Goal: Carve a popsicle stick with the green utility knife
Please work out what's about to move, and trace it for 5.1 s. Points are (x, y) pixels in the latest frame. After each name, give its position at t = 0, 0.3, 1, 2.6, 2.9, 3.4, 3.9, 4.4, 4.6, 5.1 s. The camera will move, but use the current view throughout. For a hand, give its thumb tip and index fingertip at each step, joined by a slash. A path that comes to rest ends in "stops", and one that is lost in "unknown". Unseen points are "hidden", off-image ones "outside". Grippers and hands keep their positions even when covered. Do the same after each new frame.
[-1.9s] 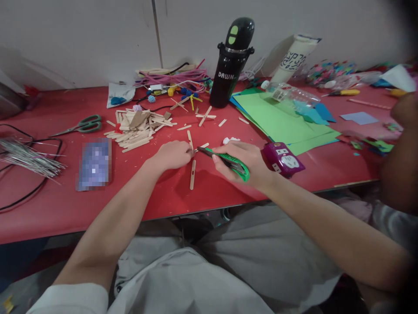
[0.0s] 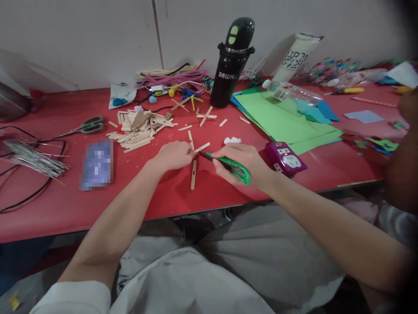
wooden popsicle stick: (197, 151) (193, 153) (178, 163) stops
left hand: (198, 151)/(189, 160) (195, 151)/(181, 162) (81, 190)/(88, 182) unknown

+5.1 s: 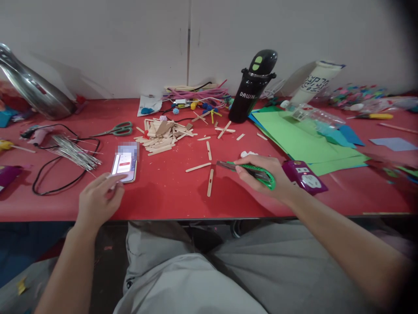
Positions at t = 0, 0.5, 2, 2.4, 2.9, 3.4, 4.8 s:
green utility knife: (249, 171) (249, 167) (257, 160) (254, 166) (254, 166) (270, 154) (254, 163)
wooden popsicle stick: (198, 167) (201, 165) (230, 150) (230, 158) (223, 156) (215, 159) (215, 159)
left hand: (123, 181)/(127, 175) (196, 172)/(189, 166) (222, 157)/(217, 161) (225, 161)/(218, 165) (219, 156)/(211, 163) (210, 161)/(205, 166) (211, 159)/(207, 165)
right hand: (239, 169)/(238, 170) (239, 168)/(238, 169) (245, 155)/(238, 144) (240, 158)/(236, 158) (240, 159)/(233, 157) (253, 151)/(254, 156) (236, 159)/(236, 163)

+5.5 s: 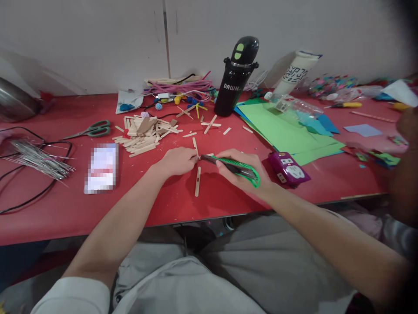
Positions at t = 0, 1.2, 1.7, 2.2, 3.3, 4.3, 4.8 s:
green utility knife: (233, 167) (232, 166) (231, 167) (228, 168) (229, 171) (226, 174) (230, 174)
right hand: (219, 164)/(217, 161) (218, 165)/(216, 162) (218, 165)/(217, 163) (216, 165)/(215, 166) (216, 168)/(214, 167) (216, 169)/(213, 170) (218, 168)/(217, 169)

